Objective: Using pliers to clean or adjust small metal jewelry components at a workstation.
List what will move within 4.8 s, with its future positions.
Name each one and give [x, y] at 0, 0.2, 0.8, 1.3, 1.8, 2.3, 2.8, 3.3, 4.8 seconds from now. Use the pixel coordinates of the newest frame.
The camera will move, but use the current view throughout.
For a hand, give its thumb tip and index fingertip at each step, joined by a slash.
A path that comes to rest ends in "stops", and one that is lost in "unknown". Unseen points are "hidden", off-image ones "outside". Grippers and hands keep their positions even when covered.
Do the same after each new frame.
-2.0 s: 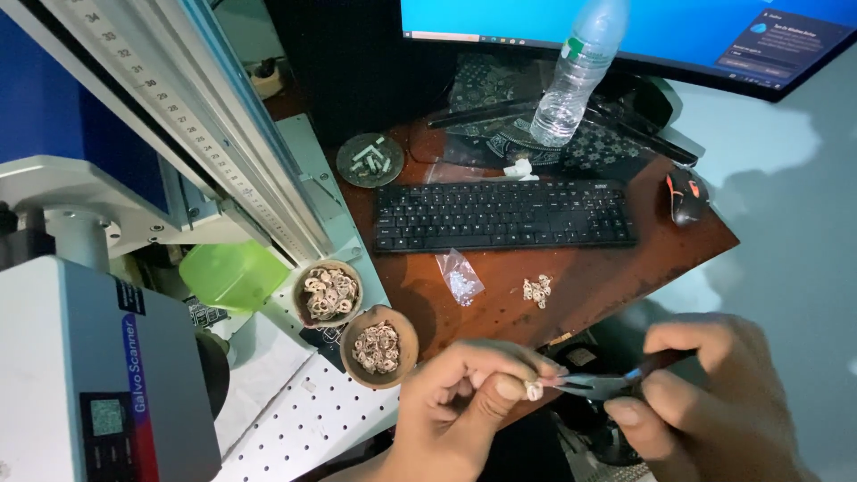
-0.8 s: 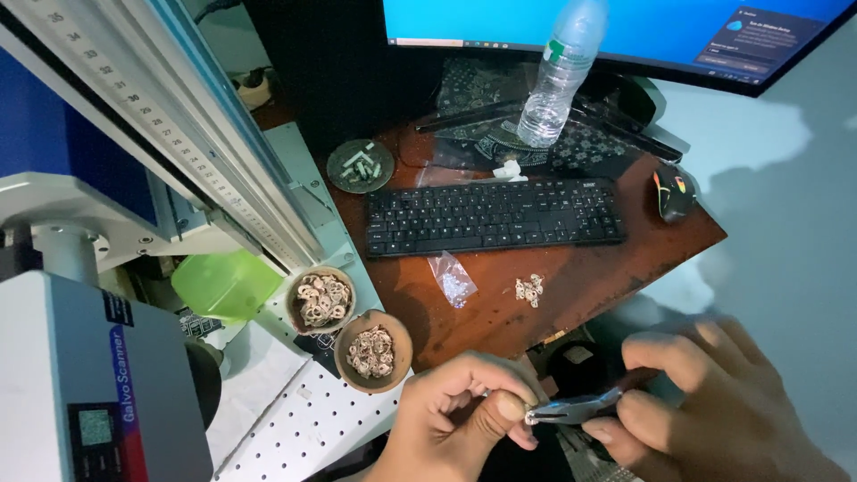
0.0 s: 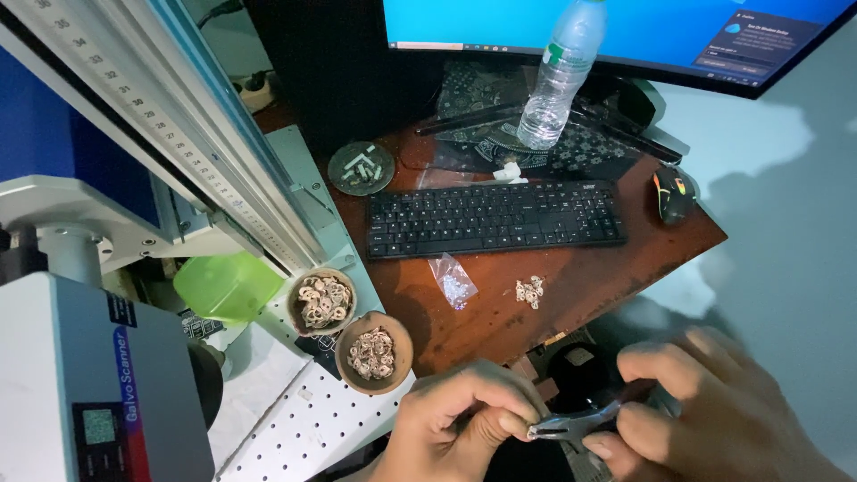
red-handled pliers: [599, 416] [600, 423] [601, 429] [628, 417] [632, 423] [614, 405] [616, 414] stops
small linked gold jewelry piece: [532, 432] [532, 438] [532, 442] [548, 425] [552, 434] [552, 435] [556, 439] [562, 441] [549, 448]
left hand: [520, 405]/[530, 414] [519, 406]/[537, 415] [515, 414]/[537, 422] [526, 405]/[543, 410] [535, 417]/[546, 416] [541, 403]/[550, 427] [544, 427]/[554, 427] [536, 458]/[567, 447] [520, 408]/[557, 449]
right hand: [606, 435]/[636, 425] [605, 443]/[634, 426] [601, 448]/[640, 439] [561, 441]/[563, 436] [554, 439]/[631, 464] [553, 433]/[560, 434] [552, 438]/[578, 446] [564, 437]/[576, 446] [552, 433]/[583, 448]

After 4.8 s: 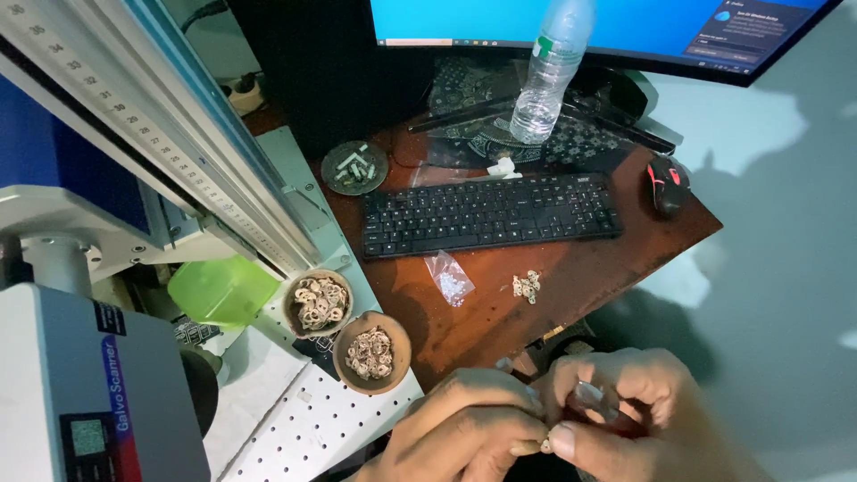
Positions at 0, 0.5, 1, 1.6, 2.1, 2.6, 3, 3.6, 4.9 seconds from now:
red-handled pliers: [609, 411] [613, 421] [618, 425] [611, 427] [604, 438] [598, 441] [595, 442] [594, 441] [580, 339]
small linked gold jewelry piece: [546, 445] [544, 452] [547, 454] [541, 434] [534, 419] [532, 424] [532, 424] [530, 423] [516, 350]
left hand: [513, 406]/[552, 446] [530, 424]/[554, 458] [531, 426]/[556, 456] [529, 399]/[544, 430] [526, 422]/[525, 401] [526, 419]/[533, 404] [528, 420]/[526, 414] [527, 417]/[524, 422] [516, 348]/[517, 338]
right hand: [550, 429]/[581, 442] [546, 427]/[567, 450] [548, 436]/[576, 453] [551, 418]/[560, 429] [555, 401]/[646, 459] [552, 405]/[636, 463] [550, 407]/[636, 457] [547, 408]/[624, 457] [593, 363]/[567, 389]

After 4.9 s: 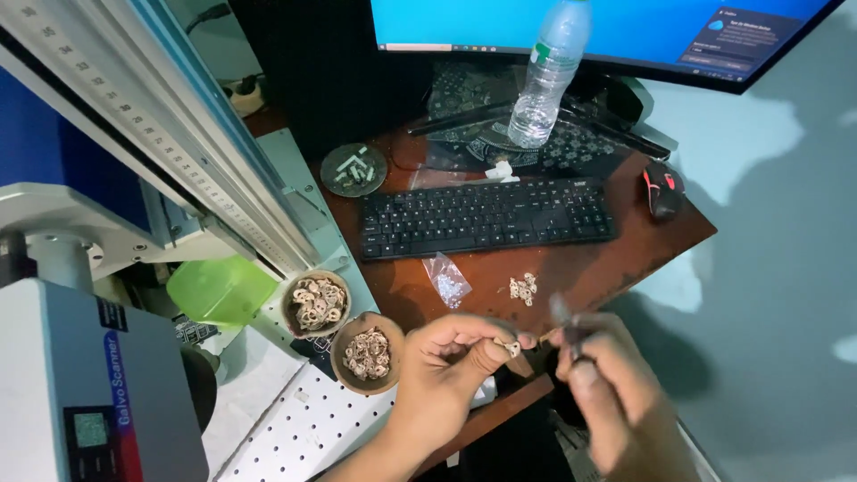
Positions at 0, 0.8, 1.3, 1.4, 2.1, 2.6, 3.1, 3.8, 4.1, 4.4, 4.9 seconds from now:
red-handled pliers: [573, 339] [544, 381] [566, 383] [540, 380] [554, 385] [544, 384] [541, 380] [534, 376] [565, 328] [576, 312] [546, 282]
small linked gold jewelry piece: [510, 348] [503, 351] [503, 353] [499, 351] [500, 352] [499, 356] [500, 362] [491, 352] [519, 350] [528, 345] [518, 288]
left hand: [510, 347]/[511, 337] [510, 353]/[510, 350] [504, 353]/[502, 348] [504, 355]/[498, 347] [496, 348]/[499, 349] [499, 356]/[502, 357] [502, 360]/[501, 356] [497, 358]/[498, 357] [517, 350]/[522, 345] [521, 338]/[528, 332] [467, 322]/[468, 309]
right hand: [585, 361]/[560, 388] [554, 392]/[545, 409] [576, 390]/[563, 421] [550, 389]/[540, 416] [567, 397]/[562, 417] [556, 395]/[554, 419] [547, 394]/[551, 413] [542, 388]/[548, 418] [550, 359]/[548, 369] [535, 336]/[568, 350] [527, 292]/[547, 306]

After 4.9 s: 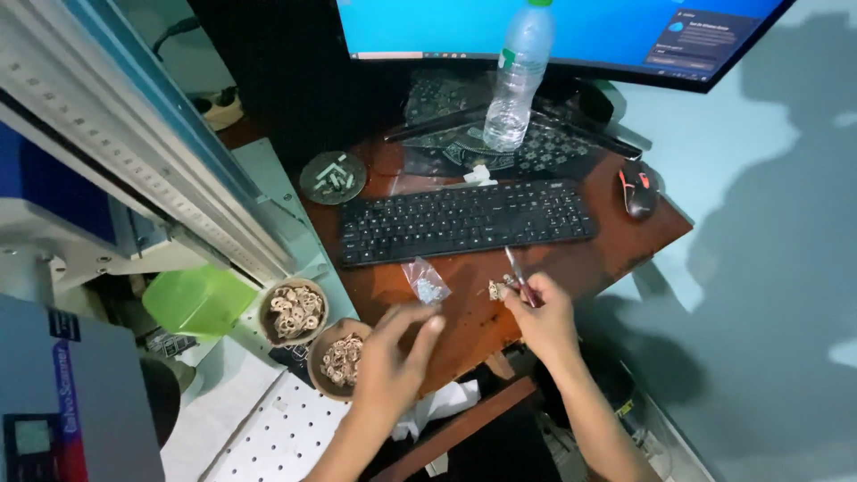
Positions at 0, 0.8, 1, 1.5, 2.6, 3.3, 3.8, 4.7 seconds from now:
red-handled pliers: [522, 283] [532, 284] [538, 286] [544, 290] [556, 290] [534, 322] [543, 330] [470, 315]
small gold jewelry charm: hidden hidden hidden hidden hidden [483, 357] [482, 362] [378, 326]
left hand: [440, 324]/[442, 311] [343, 371]/[348, 359] [343, 371]/[344, 360] [345, 371]/[349, 367] [451, 381]/[440, 348] [473, 376]/[489, 353] [466, 375]/[478, 355] [369, 336]/[373, 331]
right hand: [505, 293]/[524, 306] [509, 292]/[515, 299] [514, 292]/[518, 300] [519, 296]/[524, 307] [527, 292]/[537, 306] [497, 353]/[514, 361] [499, 357]/[511, 374] [458, 333]/[455, 337]

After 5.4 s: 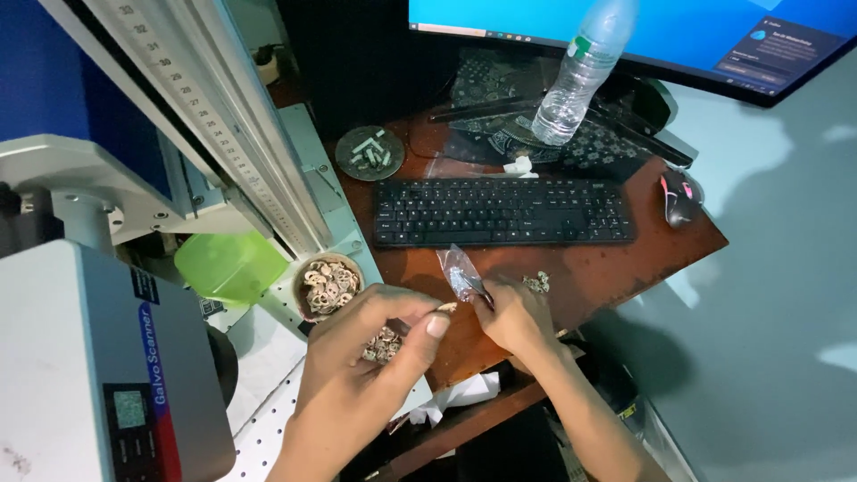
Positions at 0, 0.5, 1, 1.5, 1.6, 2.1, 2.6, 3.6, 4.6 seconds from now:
red-handled pliers: [482, 293] [478, 286] [489, 279] [493, 286] [502, 278] [532, 338] [499, 323] [477, 320] [663, 425]
small gold jewelry charm: [447, 308] [438, 299] [432, 295] [433, 289] [432, 290] [434, 289] [442, 294] [455, 285] [525, 358]
left hand: [436, 322]/[435, 319] [426, 315]/[433, 307] [421, 310]/[428, 302] [425, 305]/[434, 296] [425, 306]/[432, 299] [424, 305]/[433, 299] [434, 306]/[442, 301] [445, 297]/[452, 298] [516, 355]/[518, 363]
right hand: [474, 295]/[480, 296] [475, 300]/[482, 294] [483, 293]/[489, 295] [485, 301]/[486, 306] [489, 284]/[482, 289] [530, 314]/[506, 290] [484, 326]/[495, 336] [490, 330]/[490, 323] [564, 385]/[606, 353]

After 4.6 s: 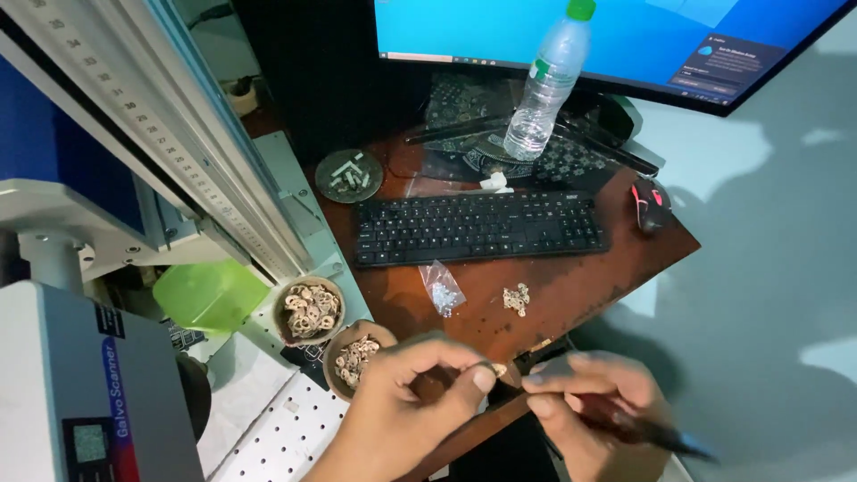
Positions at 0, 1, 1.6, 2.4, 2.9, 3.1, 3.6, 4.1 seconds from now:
red-handled pliers: [635, 428] [597, 461] [618, 447] [607, 383] [609, 386] [600, 384] [591, 380] [584, 393]
small gold jewelry charm: [498, 370] [515, 429] [504, 419] [535, 418] [538, 425] [542, 421] [527, 404] [500, 387]
left hand: [488, 368]/[493, 376] [507, 433]/[514, 431] [475, 415]/[493, 419] [521, 417]/[537, 405] [538, 442]/[541, 404] [541, 433]/[537, 403] [515, 412]/[512, 398] [496, 396]/[486, 382]
right hand: [540, 394]/[577, 361] [551, 440]/[528, 411] [516, 413]/[542, 371] [547, 417]/[547, 365] [556, 418]/[549, 355] [555, 414]/[542, 343] [552, 406]/[542, 338] [600, 383]/[571, 428]

